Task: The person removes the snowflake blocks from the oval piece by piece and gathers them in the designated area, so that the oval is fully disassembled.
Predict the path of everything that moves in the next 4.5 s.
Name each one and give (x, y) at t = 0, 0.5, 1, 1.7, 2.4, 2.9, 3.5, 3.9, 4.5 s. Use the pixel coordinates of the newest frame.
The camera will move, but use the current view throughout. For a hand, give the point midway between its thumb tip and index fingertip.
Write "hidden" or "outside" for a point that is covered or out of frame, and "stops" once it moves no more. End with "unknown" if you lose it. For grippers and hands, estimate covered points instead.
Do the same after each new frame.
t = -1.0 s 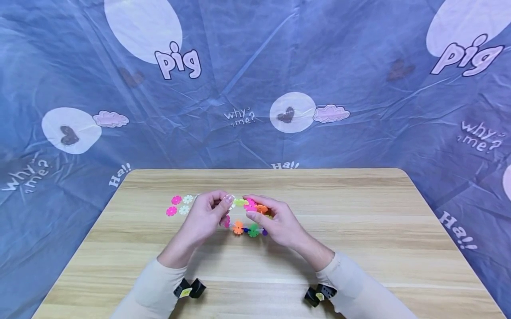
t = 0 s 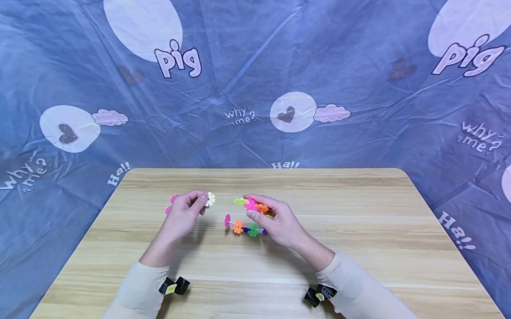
white snowflake block: (210, 199) (204, 202) (199, 204) (198, 207) stops
left hand: (210, 200) (203, 201) (198, 203) (198, 206) (195, 205) (206, 197) (224, 196) (236, 201) (246, 204)

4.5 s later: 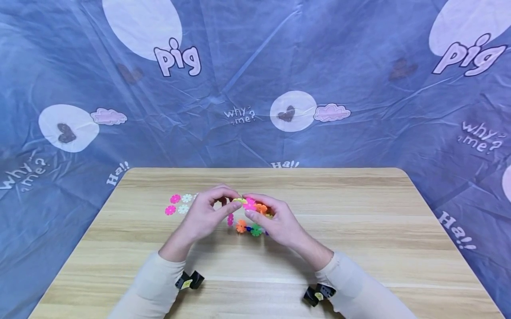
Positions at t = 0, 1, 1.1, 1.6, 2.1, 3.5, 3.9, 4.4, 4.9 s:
yellow snowflake block: (240, 201) (234, 198) (234, 197) (232, 196) (227, 192) (212, 188) (212, 189) (211, 195) (211, 197)
left hand: (245, 204) (243, 201) (242, 201) (241, 200) (232, 194) (211, 187) (211, 188) (212, 194) (211, 194)

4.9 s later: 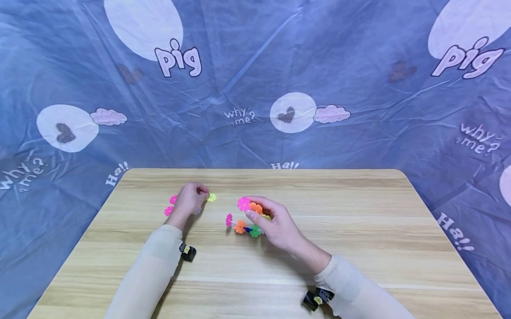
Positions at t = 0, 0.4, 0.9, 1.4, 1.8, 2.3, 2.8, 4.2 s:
pink snowflake block: (244, 204) (244, 204) (245, 202) (244, 202) (243, 203) (242, 205) (239, 205) (232, 202)
orange snowflake block: (253, 206) (253, 207) (255, 206) (254, 206) (253, 206) (252, 208) (250, 209) (240, 204)
orange snowflake block: (259, 209) (259, 209) (259, 208) (259, 209) (258, 209) (257, 211) (255, 211) (248, 208)
left hand: (210, 195) (212, 193) (222, 195) (225, 199) (232, 204) (239, 208) (237, 206) (238, 202)

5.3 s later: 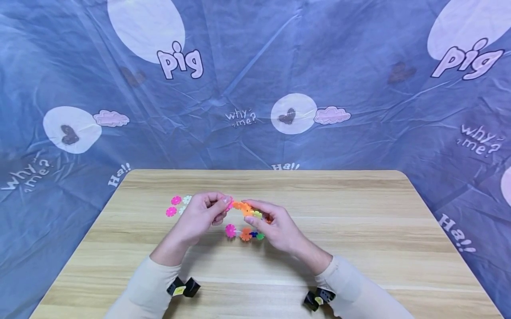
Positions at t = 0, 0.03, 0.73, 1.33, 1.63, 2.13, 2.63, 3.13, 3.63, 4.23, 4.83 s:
pink snowflake block: (228, 203) (228, 203) (222, 199) (214, 199) (213, 202) (211, 203) (211, 207) stops
left hand: (233, 206) (233, 206) (225, 202) (217, 199) (213, 201) (213, 202) (213, 206) (213, 207) (217, 201) (232, 201) (243, 213)

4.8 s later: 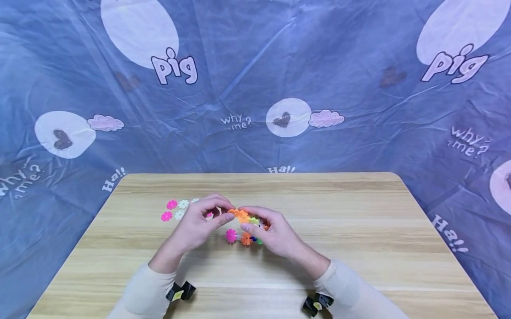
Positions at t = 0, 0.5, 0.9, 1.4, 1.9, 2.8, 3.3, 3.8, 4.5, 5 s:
orange snowflake block: (235, 212) (234, 209) (234, 207) (232, 207) (232, 205) (224, 196) (220, 194) (219, 194) (220, 197) (221, 198)
left hand: (238, 216) (240, 214) (241, 212) (241, 212) (240, 211) (229, 200) (222, 194) (221, 193) (222, 197) (222, 198)

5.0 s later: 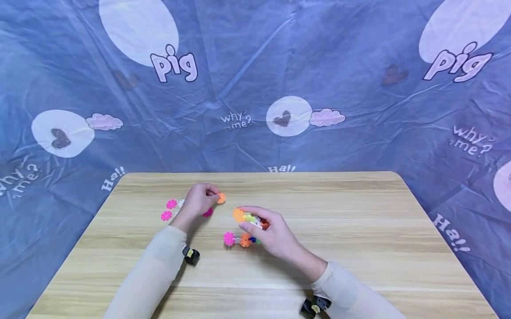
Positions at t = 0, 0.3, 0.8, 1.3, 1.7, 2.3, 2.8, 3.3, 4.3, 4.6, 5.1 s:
orange snowflake block: (240, 215) (239, 215) (239, 215) (238, 215) (238, 215) (236, 215) (234, 216) (228, 212) (226, 212) stops
left hand: (222, 198) (223, 199) (222, 197) (222, 199) (225, 202) (233, 218) (232, 220) (231, 213) stops

